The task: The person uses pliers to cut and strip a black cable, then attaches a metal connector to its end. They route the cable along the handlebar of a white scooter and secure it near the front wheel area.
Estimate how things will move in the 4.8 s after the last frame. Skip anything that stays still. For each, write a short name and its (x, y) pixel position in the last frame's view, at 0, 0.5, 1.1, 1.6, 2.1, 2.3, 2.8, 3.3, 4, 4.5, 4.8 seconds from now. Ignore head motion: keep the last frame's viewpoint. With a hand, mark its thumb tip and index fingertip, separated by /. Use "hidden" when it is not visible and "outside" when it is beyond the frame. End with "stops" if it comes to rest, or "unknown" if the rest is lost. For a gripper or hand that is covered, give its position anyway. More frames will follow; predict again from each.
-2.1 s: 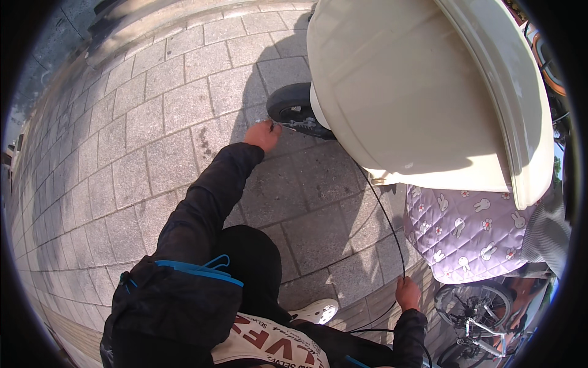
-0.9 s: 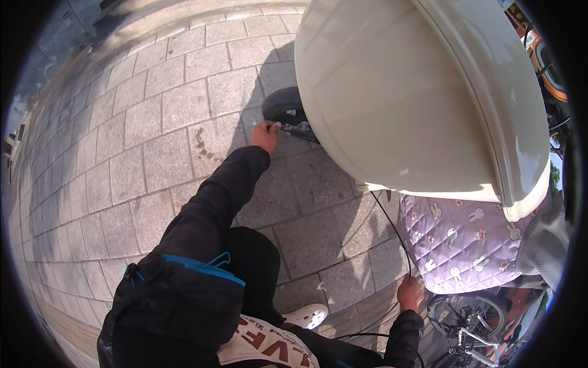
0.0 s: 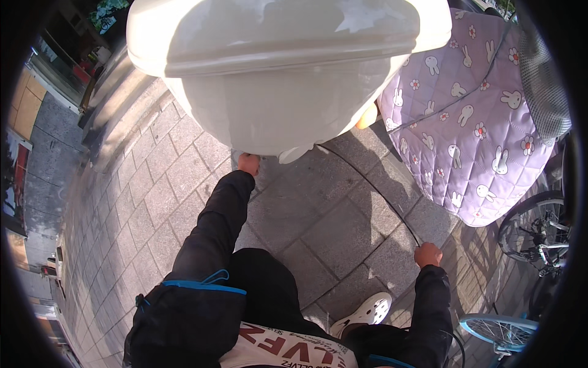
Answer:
black brake cable with steel inner wire: (377, 190) (372, 202) (376, 218) (364, 267) (342, 279) (363, 253) (367, 259) (367, 264) (362, 265) (348, 258) (339, 251)
left hand: (256, 154)/(260, 158) (252, 154)/(252, 161) (309, 135)/(308, 143) (343, 215)/(339, 223) (339, 270)/(322, 278) (327, 193)/(315, 209) (302, 136)/(306, 140) (339, 155)/(341, 160) (228, 191)/(231, 191) (220, 198)/(223, 200) (215, 203)/(219, 203)
right hand: (420, 249)/(424, 251) (397, 243)/(400, 243) (359, 303)/(362, 301) (361, 299)/(364, 299) (350, 280)/(355, 279) (362, 263)/(366, 263) (364, 276)/(367, 278) (370, 277)/(373, 277) (370, 275)/(371, 271) (354, 265)/(356, 260) (345, 261)/(349, 254)

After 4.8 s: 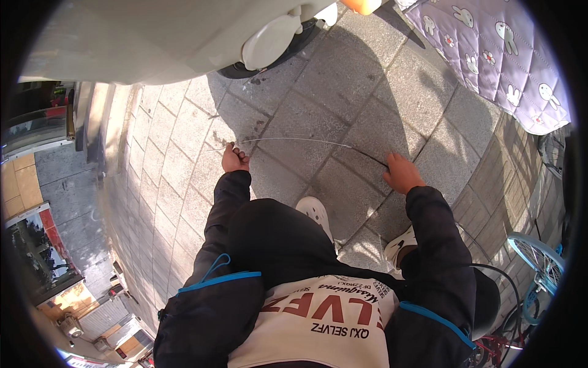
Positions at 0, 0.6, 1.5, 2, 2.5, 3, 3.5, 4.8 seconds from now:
black brake cable with steel inner wire: (379, 162) (361, 149) (339, 152) (342, 154) (343, 154) (333, 149) (310, 150) (294, 149)
left hand: (229, 143)/(234, 141) (222, 146)/(224, 146) (272, 139)/(280, 143) (255, 144)/(263, 143) (253, 142)/(263, 141) (261, 147)/(270, 145) (258, 140)/(269, 140) (252, 151)/(258, 152)
right hand: (388, 172)/(391, 164) (372, 156)/(371, 151) (347, 157)/(347, 151) (351, 159)/(349, 154) (353, 159)/(352, 155) (340, 157)/(341, 153) (317, 153)/(320, 154) (296, 155)/(303, 151)

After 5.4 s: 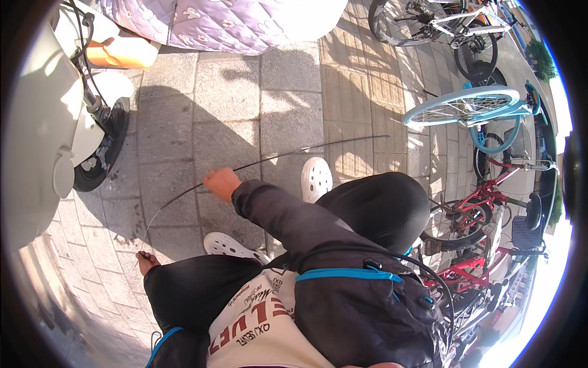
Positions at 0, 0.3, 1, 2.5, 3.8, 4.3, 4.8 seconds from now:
black brake cable with steel inner wire: (246, 167) (253, 171) (249, 172) (246, 175) (216, 99) (226, 105) (205, 129)
left hand: (135, 253)/(141, 252) (133, 255)/(141, 258) (139, 237)/(143, 237) (179, 217)/(172, 213) (165, 187)/(165, 189) (203, 213)/(197, 211) (153, 194)/(152, 197)
right hand: (215, 188)/(212, 183) (208, 194)/(206, 191) (206, 199)/(202, 196) (304, 134)/(305, 129) (238, 117)/(243, 124) (233, 140)/(239, 139) (205, 147)/(208, 155)

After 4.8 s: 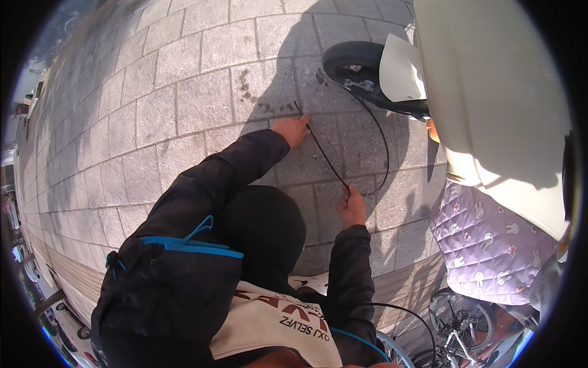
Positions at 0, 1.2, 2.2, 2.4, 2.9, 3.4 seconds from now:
black brake cable with steel inner wire: (374, 192) (376, 186) (368, 185) (371, 183) (356, 198) (333, 226)
left hand: (309, 132)/(302, 128) (312, 136)/(308, 147) (302, 138)/(295, 147) (302, 139)/(295, 147) (299, 137)/(295, 145) (309, 145)/(302, 149)
right hand: (351, 185)/(344, 189) (340, 192)/(336, 193) (369, 123)/(374, 118) (372, 120)/(374, 115) (358, 131)/(365, 129) (334, 171)/(341, 169)

